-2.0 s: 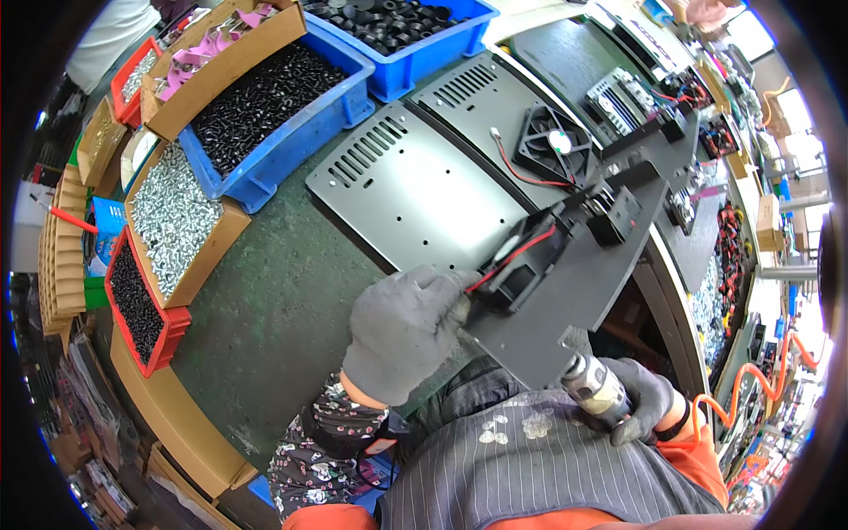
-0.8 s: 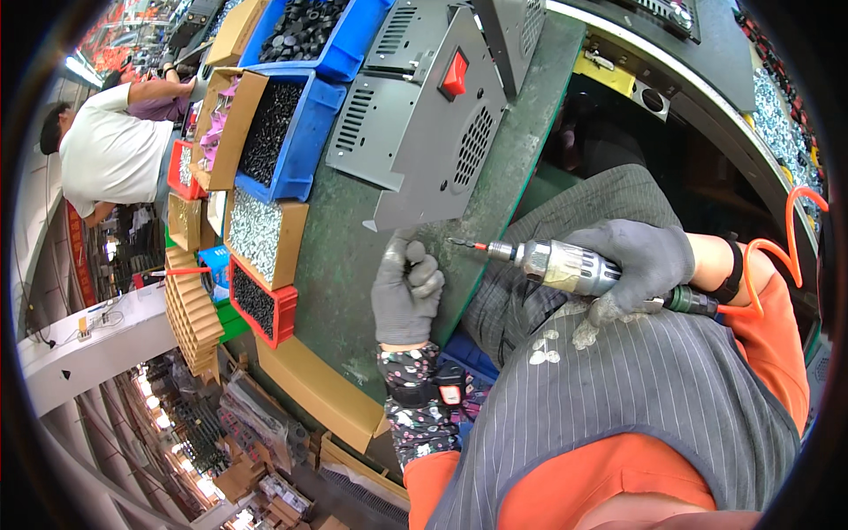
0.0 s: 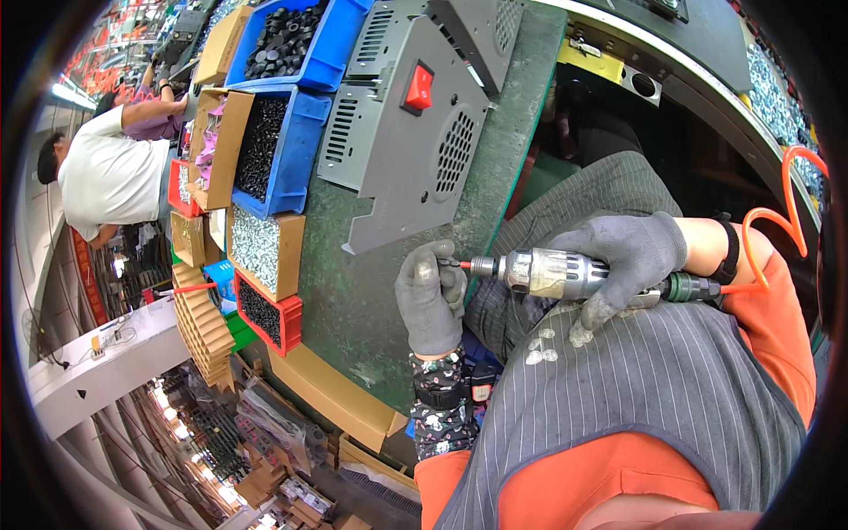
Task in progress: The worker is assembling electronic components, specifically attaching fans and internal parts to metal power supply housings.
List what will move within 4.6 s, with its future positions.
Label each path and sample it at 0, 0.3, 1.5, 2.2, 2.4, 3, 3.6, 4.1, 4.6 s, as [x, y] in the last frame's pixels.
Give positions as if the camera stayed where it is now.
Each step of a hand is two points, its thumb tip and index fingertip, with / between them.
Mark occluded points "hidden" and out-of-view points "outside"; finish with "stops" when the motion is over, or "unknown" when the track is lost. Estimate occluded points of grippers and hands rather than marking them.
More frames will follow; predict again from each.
silver pneumatic screwdriver: [572, 276] [598, 249] [577, 260] [572, 273] [576, 274] [604, 184] [594, 177] [594, 206] [607, 244]
left hand: [416, 256]/[448, 246] [419, 256]/[454, 258] [379, 239]/[390, 231] [416, 247]/[435, 232] [421, 252]/[438, 237] [373, 241]/[362, 229] [376, 244]/[369, 230] [368, 265]/[377, 248] [457, 240]/[475, 223]
right hand: [592, 329]/[557, 282] [615, 304]/[582, 259] [596, 308]/[566, 257] [588, 321]/[555, 273] [598, 327]/[561, 283] [617, 229]/[595, 186] [607, 219]/[589, 185] [606, 248]/[595, 203] [629, 299]/[596, 246]

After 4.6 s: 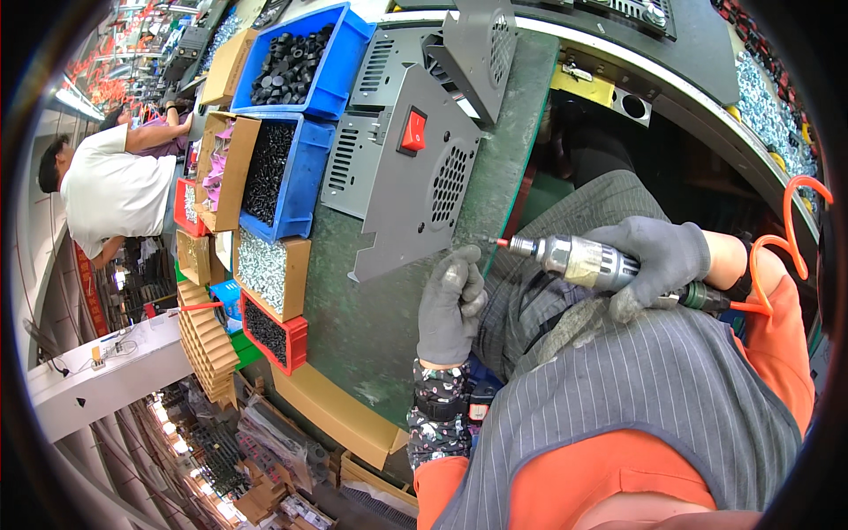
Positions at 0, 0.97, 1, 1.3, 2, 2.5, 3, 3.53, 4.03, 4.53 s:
silver pneumatic screwdriver: [599, 265] [605, 263] [609, 261] [627, 224] [644, 189] [655, 174] [646, 156] [649, 147] [662, 146] [661, 148]
black cooling fan with red wire: [437, 60] [437, 60] [437, 60] [437, 60] [437, 60] [437, 60] [448, 116] [442, 95] [496, 115] [515, 131]
left hand: [457, 265]/[474, 248] [484, 249]/[489, 231] [478, 256]/[483, 242] [400, 240]/[399, 233] [450, 134]/[450, 114] [435, 186]/[438, 167] [469, 178]/[448, 151] [442, 128]/[430, 124] [463, 90]/[484, 109] [476, 99]/[492, 117]
right hand: [621, 316]/[589, 267] [629, 308]/[593, 264] [631, 305]/[596, 260] [643, 277]/[614, 226] [660, 242]/[628, 193] [677, 234]/[642, 181] [666, 215]/[630, 165] [676, 212]/[636, 158] [683, 210]/[643, 151] [679, 205]/[645, 149]

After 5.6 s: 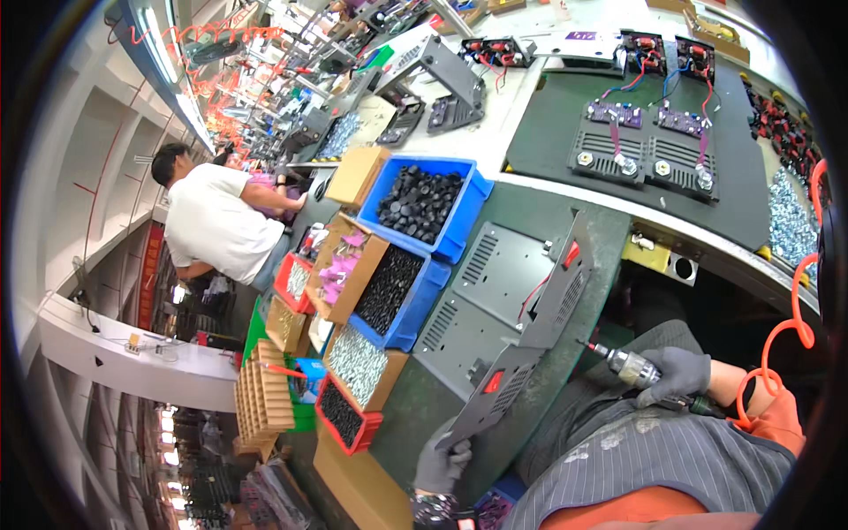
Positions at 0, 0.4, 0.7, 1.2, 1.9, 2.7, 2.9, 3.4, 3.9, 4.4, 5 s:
silver pneumatic screwdriver: [639, 372] [629, 382] [645, 398] [646, 388] [653, 361] [628, 375] [625, 373] [633, 380] [643, 384] [637, 404] [643, 394]
left hand: [451, 432]/[459, 420] [511, 421]/[523, 412] [538, 360]/[556, 352] [555, 350]/[567, 343] [535, 368]/[509, 316] [517, 338]/[507, 320] [516, 337]/[507, 321] [511, 337]/[498, 308] [535, 382]/[550, 369] [528, 372]/[546, 372] [567, 391]/[570, 384]
right hand: [640, 408]/[637, 378] [638, 418]/[626, 388] [656, 439]/[639, 405] [659, 425]/[648, 390] [661, 404]/[641, 369] [635, 413]/[621, 379] [630, 409]/[618, 382] [641, 416]/[629, 386] [650, 422]/[637, 388] [652, 441]/[629, 406] [654, 431]/[632, 397]

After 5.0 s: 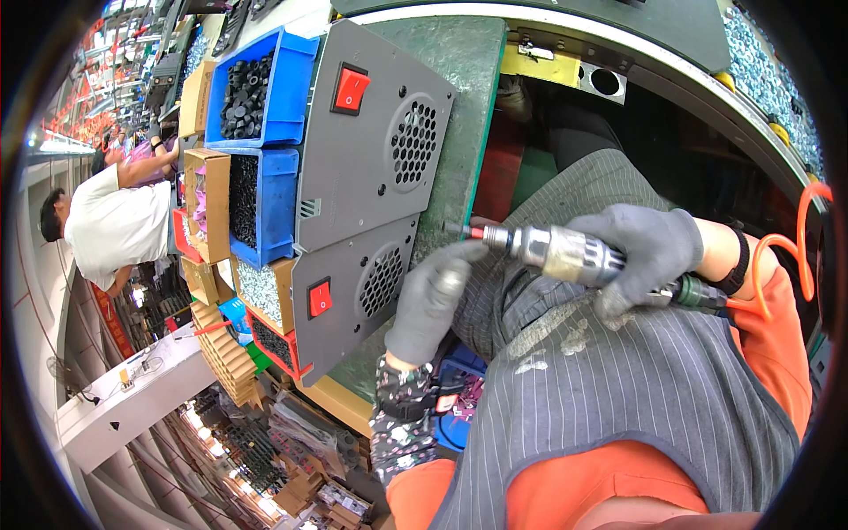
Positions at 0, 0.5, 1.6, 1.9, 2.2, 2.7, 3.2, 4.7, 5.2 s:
silver pneumatic screwdriver: [583, 260] [553, 228] [585, 245] [579, 260] [581, 264] [593, 256] [583, 164] [690, 126] [628, 78]
left hand: [463, 273]/[476, 254] [360, 205]/[346, 196] [429, 231]/[448, 210] [422, 233]/[447, 223] [432, 229]/[456, 228] [454, 230]/[468, 227] [344, 246]/[314, 219] [310, 245]/[264, 232] [383, 293]/[349, 266]
right hand: [605, 316]/[568, 262] [561, 275]/[544, 230] [606, 300]/[572, 245] [605, 318]/[568, 264] [607, 317]/[569, 264] [622, 308]/[583, 272] [599, 212]/[573, 166] [686, 159]/[693, 148] [634, 58]/[625, 85]

